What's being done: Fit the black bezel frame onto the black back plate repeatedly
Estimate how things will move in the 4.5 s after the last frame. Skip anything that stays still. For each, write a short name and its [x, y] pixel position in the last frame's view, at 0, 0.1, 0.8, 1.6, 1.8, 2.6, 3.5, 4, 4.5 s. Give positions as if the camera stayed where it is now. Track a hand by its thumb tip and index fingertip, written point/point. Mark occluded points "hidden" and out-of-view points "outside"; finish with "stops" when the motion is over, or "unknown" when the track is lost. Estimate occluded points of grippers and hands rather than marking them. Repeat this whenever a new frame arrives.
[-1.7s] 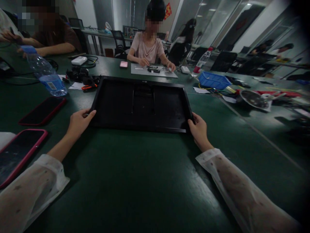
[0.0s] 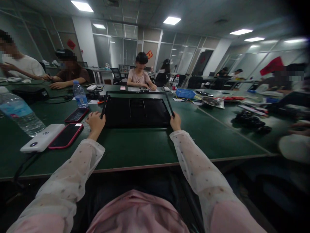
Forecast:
black rectangular bezel frame: [137, 107] [137, 105] [137, 111] [135, 111] [134, 112] hidden [200, 107] [161, 94] [137, 108]
black back plate: [137, 112] [137, 112] [137, 112] [136, 111] [135, 112] hidden [198, 112] stops
right hand: [171, 115]/[171, 111] [173, 115]/[173, 109] [170, 117]/[169, 113] [167, 118]/[168, 115] [164, 116]/[166, 112] unknown

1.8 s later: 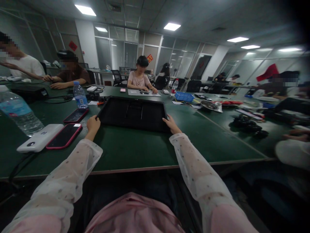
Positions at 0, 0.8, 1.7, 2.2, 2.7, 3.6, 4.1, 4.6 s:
black rectangular bezel frame: [134, 113] hidden [198, 110] [160, 96] [136, 110] [140, 115] [145, 108] [143, 100]
black back plate: [134, 114] hidden [196, 115] stops
left hand: [98, 118]/[96, 116] [100, 119]/[99, 117] [101, 118]/[100, 117] [100, 116]/[98, 113] [102, 119]/[101, 111] [120, 127]/[118, 125] [116, 121]/[113, 121] unknown

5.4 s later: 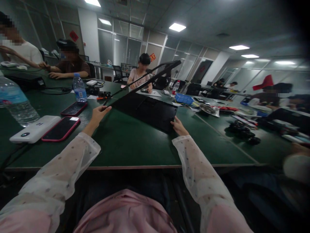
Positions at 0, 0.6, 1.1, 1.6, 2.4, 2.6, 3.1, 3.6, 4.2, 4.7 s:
black rectangular bezel frame: [143, 82] [141, 105] [139, 109] [139, 110] [139, 111] [138, 111] [139, 109] [139, 111] stops
black back plate: [147, 111] [139, 112] stops
left hand: [113, 107]/[109, 109] [116, 116]/[112, 113] [116, 120]/[113, 118] [116, 121]/[113, 119] [105, 114]/[103, 111] [105, 114]/[104, 113] [105, 112]/[103, 111] [106, 114]/[104, 113] [104, 113]/[100, 114] [104, 112]/[99, 112]
right hand: [169, 122]/[172, 115] [178, 110]/[177, 112] [169, 119]/[169, 114] [170, 120]/[170, 115] [170, 120]/[170, 116] [170, 120]/[170, 117] [171, 119]/[171, 116] [170, 120]/[170, 117] [168, 117]/[170, 113] [171, 118]/[171, 115]

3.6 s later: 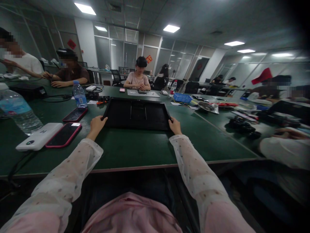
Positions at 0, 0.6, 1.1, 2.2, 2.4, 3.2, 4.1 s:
right hand: [169, 120]/[169, 117] [167, 117]/[168, 113] [169, 118]/[170, 115] [170, 118]/[170, 115] [168, 119]/[169, 117] [162, 119]/[165, 115] [162, 118]/[165, 114]

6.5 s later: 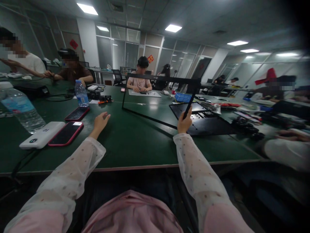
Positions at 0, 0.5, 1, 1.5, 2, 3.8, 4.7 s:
black rectangular bezel frame: hidden [141, 99] [138, 115] [139, 119] [141, 119] [138, 84] [143, 109]
black back plate: [200, 118] [200, 118] [200, 118] [200, 118] [200, 118] hidden [141, 113]
left hand: [109, 115]/[107, 113] [107, 114]/[101, 107] [106, 116]/[104, 117] [110, 118]/[106, 116] unknown

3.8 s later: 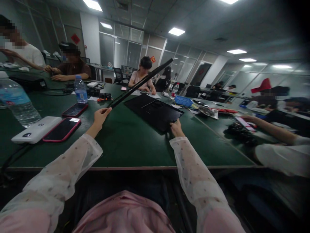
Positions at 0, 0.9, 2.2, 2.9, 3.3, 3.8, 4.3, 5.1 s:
black rectangular bezel frame: [140, 83] [143, 109] [141, 111] [141, 111] [139, 112] stops
left hand: [112, 108]/[109, 110] [119, 117]/[115, 115] [118, 123]/[115, 121] [107, 115]/[105, 113] [106, 116]/[104, 114] [106, 115]/[104, 115] [105, 115]/[103, 115] [102, 114]/[100, 114]

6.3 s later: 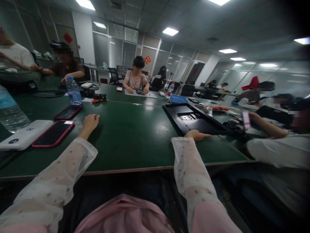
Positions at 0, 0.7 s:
black rectangular bezel frame: [193, 118] [182, 104]
right hand: [190, 124]/[201, 121] [185, 117]/[192, 108]

